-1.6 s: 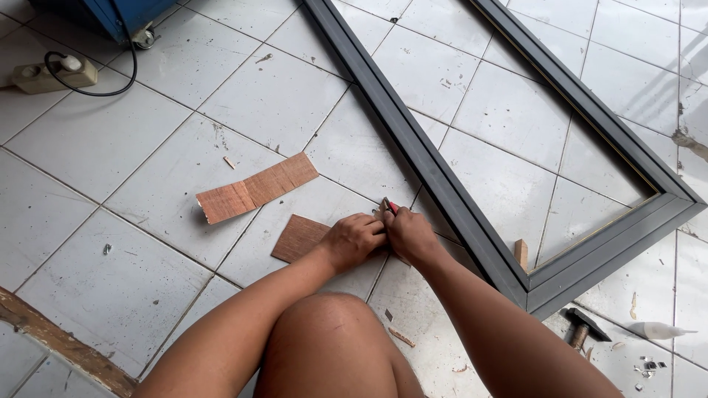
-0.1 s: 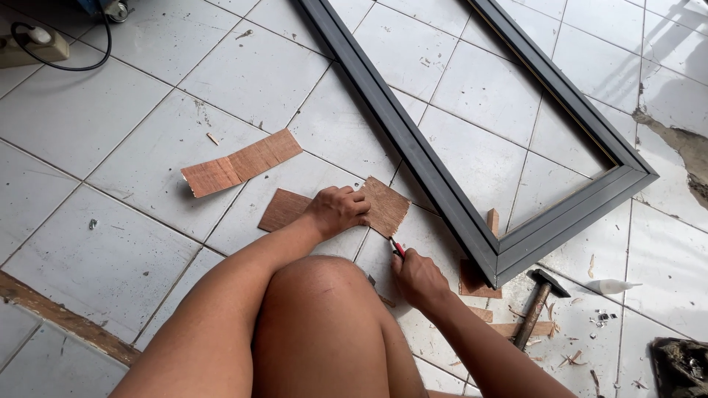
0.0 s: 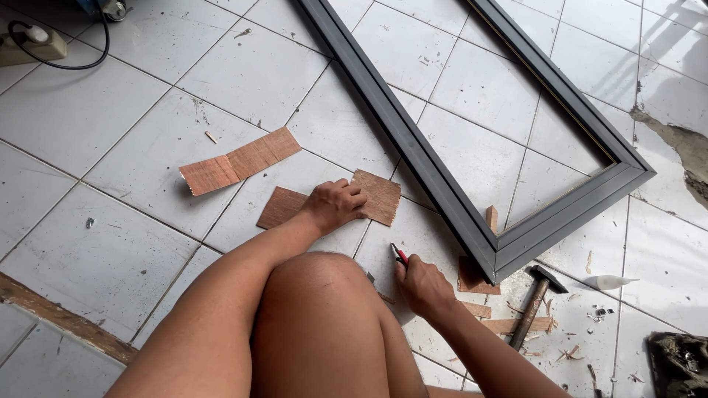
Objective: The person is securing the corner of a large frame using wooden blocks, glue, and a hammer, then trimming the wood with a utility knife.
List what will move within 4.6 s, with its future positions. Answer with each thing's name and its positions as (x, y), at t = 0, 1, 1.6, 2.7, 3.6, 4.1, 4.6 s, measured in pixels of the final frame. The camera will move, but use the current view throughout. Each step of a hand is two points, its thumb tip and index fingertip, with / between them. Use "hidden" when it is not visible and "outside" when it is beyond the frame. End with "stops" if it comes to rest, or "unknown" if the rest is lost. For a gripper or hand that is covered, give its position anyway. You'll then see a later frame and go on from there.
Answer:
red utility knife: (399, 255) (520, 273) (571, 330) (508, 334) (490, 331) (488, 328) (485, 313)
trimmed plywood triangle: (376, 198) (479, 273) (509, 302) (454, 279) (452, 281) stops
left hand: (366, 211)/(355, 205) (468, 270)/(469, 258) (499, 289)/(500, 280) (455, 272)/(455, 287) (450, 276)/(451, 289) (445, 275)/(447, 287) (446, 274)/(446, 287)
right hand: (399, 264)/(407, 276) (490, 276)/(500, 285) (561, 327)/(542, 326) (514, 346)/(513, 342) (491, 333)/(492, 343) (489, 332)/(492, 343) (486, 316)/(489, 329)

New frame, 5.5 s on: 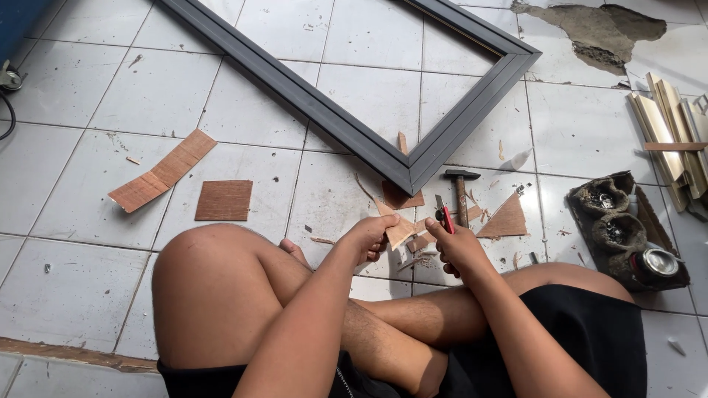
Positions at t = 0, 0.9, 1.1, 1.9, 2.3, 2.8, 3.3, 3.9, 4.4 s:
red utility knife: (446, 219) (420, 232) (416, 242) (413, 247) (414, 243) (414, 240) (414, 239) (411, 233) (416, 222)
trimmed plywood triangle: (396, 227) (386, 222) (388, 222) (384, 222) (388, 224) (388, 224) (387, 226) (385, 225) (382, 221)
left hand: (397, 217)/(387, 233) (377, 213)/(373, 230) (379, 215)/(379, 230) (377, 219)/(382, 231) (379, 220)/(382, 232) (379, 221)/(382, 231) stops
right hand: (431, 221)/(435, 240) (411, 242)/(418, 254) (414, 243)/(423, 254) (408, 248)/(422, 262) (412, 243)/(425, 258) (413, 240)/(424, 256) (410, 239)/(422, 256) (407, 232)/(419, 246) (412, 222)/(427, 233)

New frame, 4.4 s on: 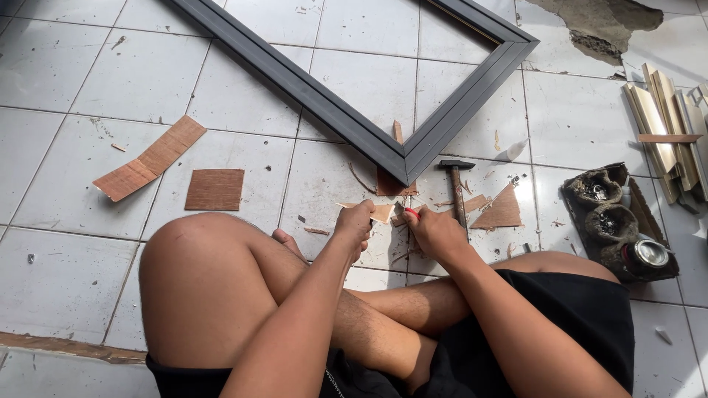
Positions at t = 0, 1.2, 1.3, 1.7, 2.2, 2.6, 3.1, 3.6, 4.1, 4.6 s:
red utility knife: (410, 212) (442, 244) stops
trimmed plywood triangle: (377, 211) (416, 192) (419, 191) (445, 152) (482, 140) (424, 147) (426, 147) (426, 150) (406, 120) (422, 152)
small white glue bottle: (513, 150) (513, 150) (513, 150) (513, 150) (513, 150) (513, 150) (513, 150) (531, 140) (483, 147) (463, 161)
left hand: (373, 208)/(373, 218) (413, 204)/(401, 201) (417, 203)/(401, 199) (377, 171)/(369, 168) (461, 242)/(459, 230) (409, 153)/(407, 135) (422, 195)/(425, 155) (427, 180)/(419, 139) (410, 143)/(397, 104) (420, 177)/(420, 138)
right hand: (407, 213)/(421, 224) (500, 190)/(485, 203) (450, 182)/(443, 195) (448, 156)/(444, 167) (469, 156)/(466, 165) (415, 164)/(418, 182) (559, 131)/(569, 122) (524, 130)/(527, 134) (486, 127)/(481, 132) (457, 156)/(460, 156)

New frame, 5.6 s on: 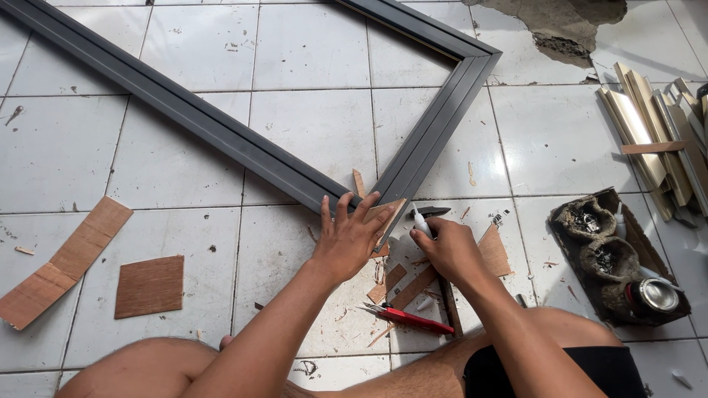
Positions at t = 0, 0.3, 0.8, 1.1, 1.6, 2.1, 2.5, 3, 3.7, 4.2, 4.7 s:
small white glue bottle: (421, 223) (423, 224) (421, 225) (419, 225) (420, 222) (416, 222) (414, 224) (412, 227) (406, 239) (402, 244) (419, 232)
right hand: (415, 234)/(423, 228) (415, 234)/(423, 229) (412, 232)/(420, 230) (411, 233)/(419, 228) (411, 225)/(420, 218) (406, 227)/(421, 230) (406, 229)/(420, 234) (402, 232)/(417, 239) (396, 244)/(412, 252) (393, 249)/(407, 257) (412, 233)/(404, 246)

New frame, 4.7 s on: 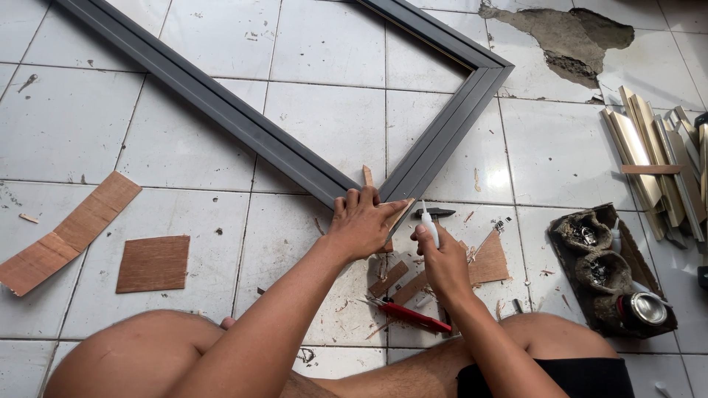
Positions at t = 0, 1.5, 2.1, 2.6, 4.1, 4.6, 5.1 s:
trimmed plywood triangle: (396, 213) (370, 220) (372, 216) (372, 217) (373, 221) stops
small white glue bottle: (429, 229) (405, 212) (344, 233) (342, 233) (368, 250) (383, 258) (417, 224)
left hand: (382, 224)/(402, 206) (344, 209)/(377, 210) (340, 209)/(373, 214) (340, 210)/(376, 216) (346, 200)/(376, 212) (349, 199)/(379, 210) (363, 286)/(353, 283)
right hand: (423, 228)/(413, 241) (399, 214)/(392, 224) (342, 245)/(360, 253) (339, 238)/(356, 252) (366, 257)/(380, 267) (378, 265)/(390, 268) (408, 228)/(414, 229)

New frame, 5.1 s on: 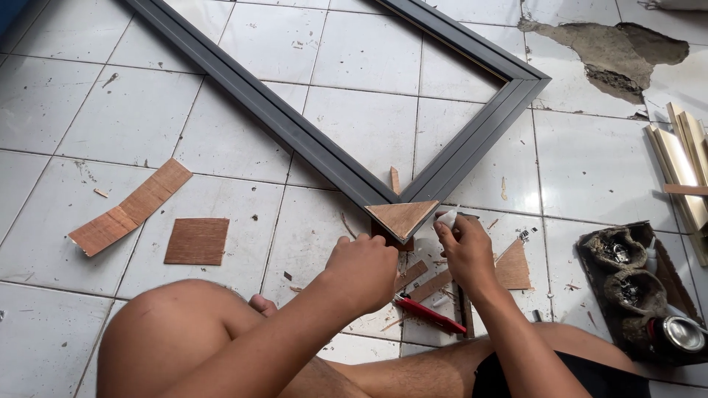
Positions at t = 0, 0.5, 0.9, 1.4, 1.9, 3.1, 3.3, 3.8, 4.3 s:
small white glue bottle: (447, 220) (439, 205) (426, 190) (420, 192) (418, 193) (426, 193) (426, 192) (425, 194) (470, 186)
left hand: (390, 274)/(381, 272) (424, 267)/(408, 221) (432, 270)/(408, 221) stops
right hand: (437, 223)/(444, 225) (433, 217)/(443, 202) (432, 196)/(425, 184) (425, 194)/(418, 185) (430, 193)/(419, 186) (436, 194)/(426, 188) (436, 193)/(424, 188) (437, 192)/(424, 186) (471, 194)/(471, 179)

